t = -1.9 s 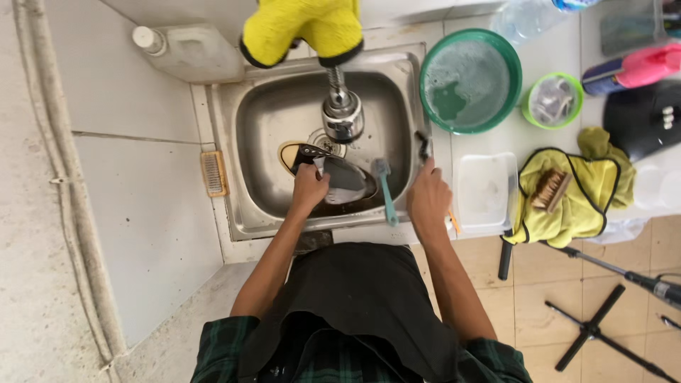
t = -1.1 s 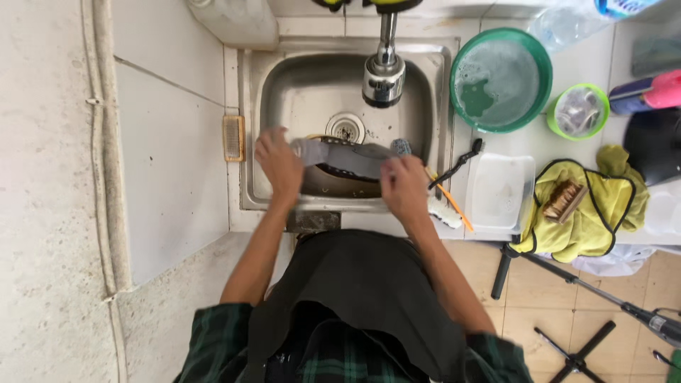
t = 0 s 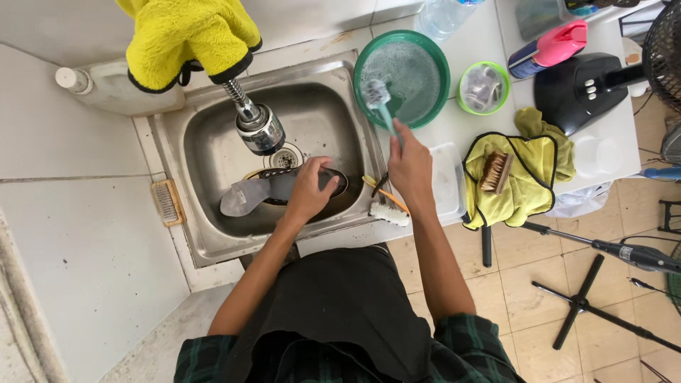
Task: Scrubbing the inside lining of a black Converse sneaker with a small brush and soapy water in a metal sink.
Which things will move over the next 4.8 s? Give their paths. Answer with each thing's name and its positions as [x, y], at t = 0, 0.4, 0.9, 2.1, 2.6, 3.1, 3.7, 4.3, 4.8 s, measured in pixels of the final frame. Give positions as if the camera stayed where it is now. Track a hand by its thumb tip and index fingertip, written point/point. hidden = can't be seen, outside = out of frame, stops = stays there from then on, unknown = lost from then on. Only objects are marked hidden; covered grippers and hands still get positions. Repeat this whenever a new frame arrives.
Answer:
black Converse sneaker: [285, 186] [285, 184] [292, 187] [264, 185] [270, 182] [263, 184] [280, 182] [268, 161] [280, 177]
teal scrub brush: [385, 113] [393, 105] [344, 132] [245, 190] [243, 187] [274, 199] [273, 195] [381, 116] [296, 179]
left hand: [338, 179]/[333, 164] [344, 182]/[337, 171] [279, 209]/[247, 157] [262, 212]/[248, 152] [267, 210]/[255, 155] [258, 211]/[248, 158] [294, 201]/[286, 153] [254, 173]/[262, 186] [256, 177]/[220, 152]
right hand: [396, 143]/[394, 127] [398, 125]/[398, 123] [385, 144]/[388, 141] [280, 199]/[285, 202] [270, 194]/[269, 194] [308, 193]/[310, 194] [299, 207]/[299, 209] [402, 133]/[403, 133] [331, 186]/[324, 184]

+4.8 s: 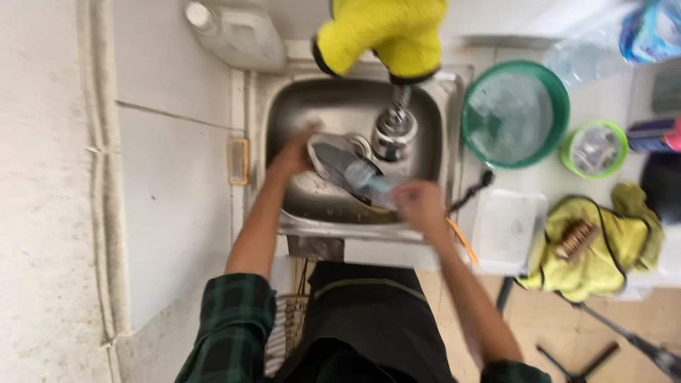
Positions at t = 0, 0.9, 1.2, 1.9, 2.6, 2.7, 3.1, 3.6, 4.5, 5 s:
black Converse sneaker: [351, 172] [360, 175] [360, 174] [358, 178] [366, 190] [369, 192] [368, 190] [347, 174] [337, 146] [342, 151]
teal scrub brush: [381, 186] [374, 183] [378, 183] [347, 180] [432, 180] [480, 171] [492, 148] [471, 152] [335, 163] [337, 163]
left hand: [329, 166]/[300, 129] [336, 176]/[340, 145] [335, 175]/[339, 146] [330, 183]/[336, 147] [340, 180]/[343, 150] [368, 187]/[368, 151] [367, 172]/[362, 176] [335, 179]/[336, 183] [324, 128]/[315, 123] [329, 130]/[317, 121]
right hand: [399, 199]/[393, 194] [384, 199]/[388, 201] [389, 203]/[393, 201] [355, 202]/[353, 202] [438, 207]/[440, 195] [479, 194]/[482, 189] [488, 171]/[487, 170] [475, 186]/[476, 164] [345, 166]/[333, 165] [334, 164]/[336, 169]

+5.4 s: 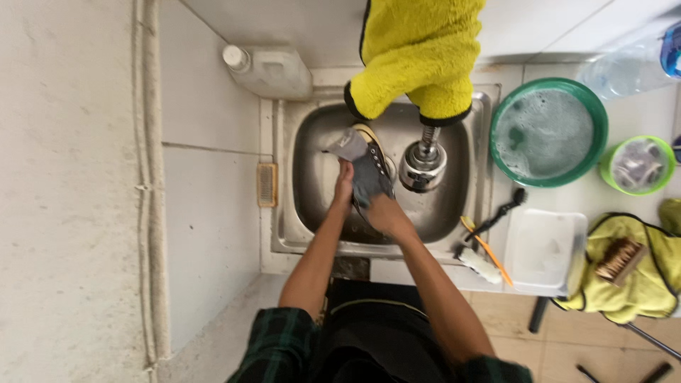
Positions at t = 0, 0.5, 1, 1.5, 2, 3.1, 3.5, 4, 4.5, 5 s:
black Converse sneaker: [368, 172] [370, 164] [365, 176] [368, 169] [357, 176] [367, 192] [365, 202] [367, 221] [372, 236] [377, 215]
teal scrub brush: [365, 200] [353, 160] [359, 180] [360, 186] [360, 201] [542, 175] [531, 172] [524, 181] [403, 257] [391, 236]
left hand: [351, 149]/[341, 144] [353, 162]/[358, 162] [351, 167]/[356, 161] [354, 164]/[346, 157] [350, 173]/[352, 161] [350, 240]/[361, 205] [367, 207]/[371, 204] [370, 242]/[368, 246] [371, 257]/[374, 266] [367, 215]/[363, 228]
right hand: [369, 212]/[369, 216] [360, 172]/[356, 169] [370, 181]/[365, 163] [365, 200]/[365, 206] [365, 199]/[363, 204] [538, 202]/[540, 186] [529, 191]/[530, 180] [529, 204]/[528, 189] [420, 283]/[417, 278] [401, 248]/[400, 249]

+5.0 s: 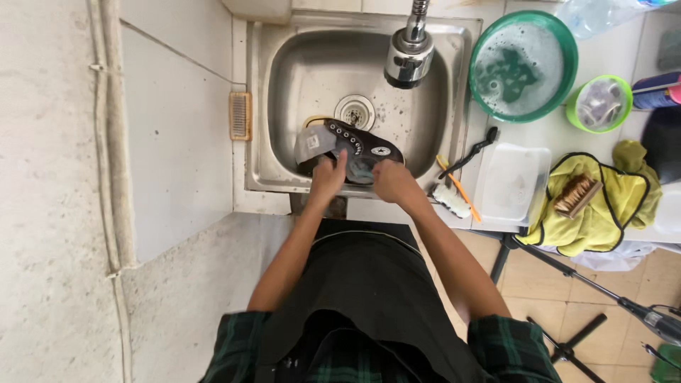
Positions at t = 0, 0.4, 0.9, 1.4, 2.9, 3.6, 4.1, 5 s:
black Converse sneaker: [354, 151] [365, 126] [371, 122] [372, 112] [346, 122] [349, 112] [353, 104] [353, 100]
teal scrub brush: [367, 173] [368, 155] [366, 166] [375, 145] [507, 106] [329, 135] [329, 130] [331, 120]
left hand: [344, 149]/[339, 167] [357, 132]/[347, 134] [357, 121]/[366, 119] [369, 119]/[360, 126] [332, 139]/[318, 121] [326, 123]/[329, 132] [326, 121]/[331, 120] [322, 117]/[322, 114]
right hand: [377, 185]/[375, 187] [372, 168]/[371, 159] [376, 182]/[372, 190] [375, 147]/[380, 149] [506, 128]/[511, 111] [329, 153]/[329, 160] [332, 143]/[338, 154] [341, 129]/[344, 138]

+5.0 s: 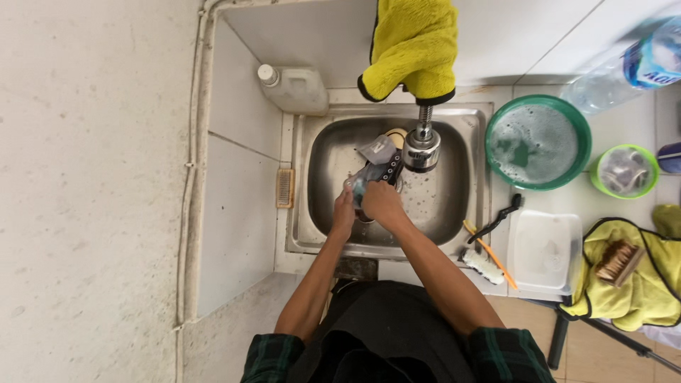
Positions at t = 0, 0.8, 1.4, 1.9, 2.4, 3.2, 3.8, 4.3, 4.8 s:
black Converse sneaker: [378, 172] [369, 163] [370, 170] [373, 169] [370, 167] [371, 181] [387, 209] [394, 211] [389, 215]
teal scrub brush: [360, 189] [346, 193] [354, 192] [357, 188] [358, 187] [435, 177] [514, 170] [456, 183] [386, 205]
left hand: [351, 188]/[351, 185] [319, 158]/[335, 150] [324, 179]/[346, 163] [328, 182]/[348, 173] [329, 174]/[349, 163] [362, 192]/[342, 176] [354, 226]/[381, 207] [357, 218]/[364, 193] [356, 187]/[357, 186]
right hand: [368, 196]/[372, 204] [356, 217]/[350, 210] [355, 205]/[359, 209] [361, 201]/[363, 211] [363, 199]/[363, 213] [441, 194]/[445, 185] [515, 198]/[518, 179] [476, 212]/[467, 207] [398, 200]/[402, 202]

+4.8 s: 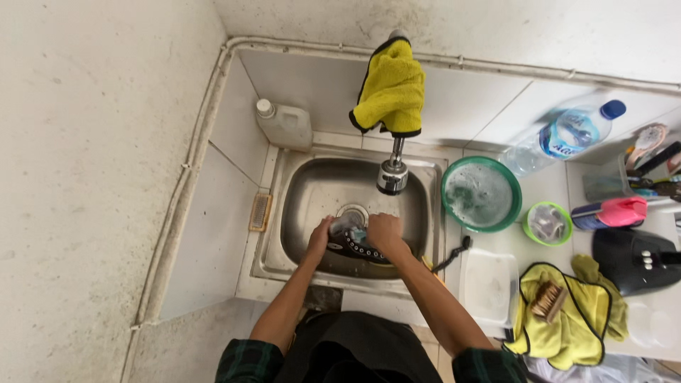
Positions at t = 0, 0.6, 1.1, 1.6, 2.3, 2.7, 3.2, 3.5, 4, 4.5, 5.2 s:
teal scrub brush: [360, 234] [340, 232] [337, 236] [342, 238] [338, 235] [341, 238] [338, 239] [340, 235] [376, 218] [483, 214] [339, 241]
left hand: [336, 211]/[335, 213] [339, 222]/[337, 214] [328, 218]/[337, 219] [341, 212]/[336, 208] [329, 209]/[343, 208] [339, 218]/[347, 211] [332, 216]/[346, 209] [335, 210]/[351, 204] [327, 210]/[340, 213] [333, 230]/[332, 228] [325, 228]/[331, 225]
right hand: [371, 230]/[374, 233] [353, 237]/[356, 241] [349, 247]/[354, 252] [346, 246]/[352, 251] [346, 245]/[352, 251] [348, 237]/[352, 242] [351, 245]/[354, 254] [352, 245]/[356, 254] [391, 233]/[390, 242] [482, 234]/[489, 220] [348, 263]/[338, 244]

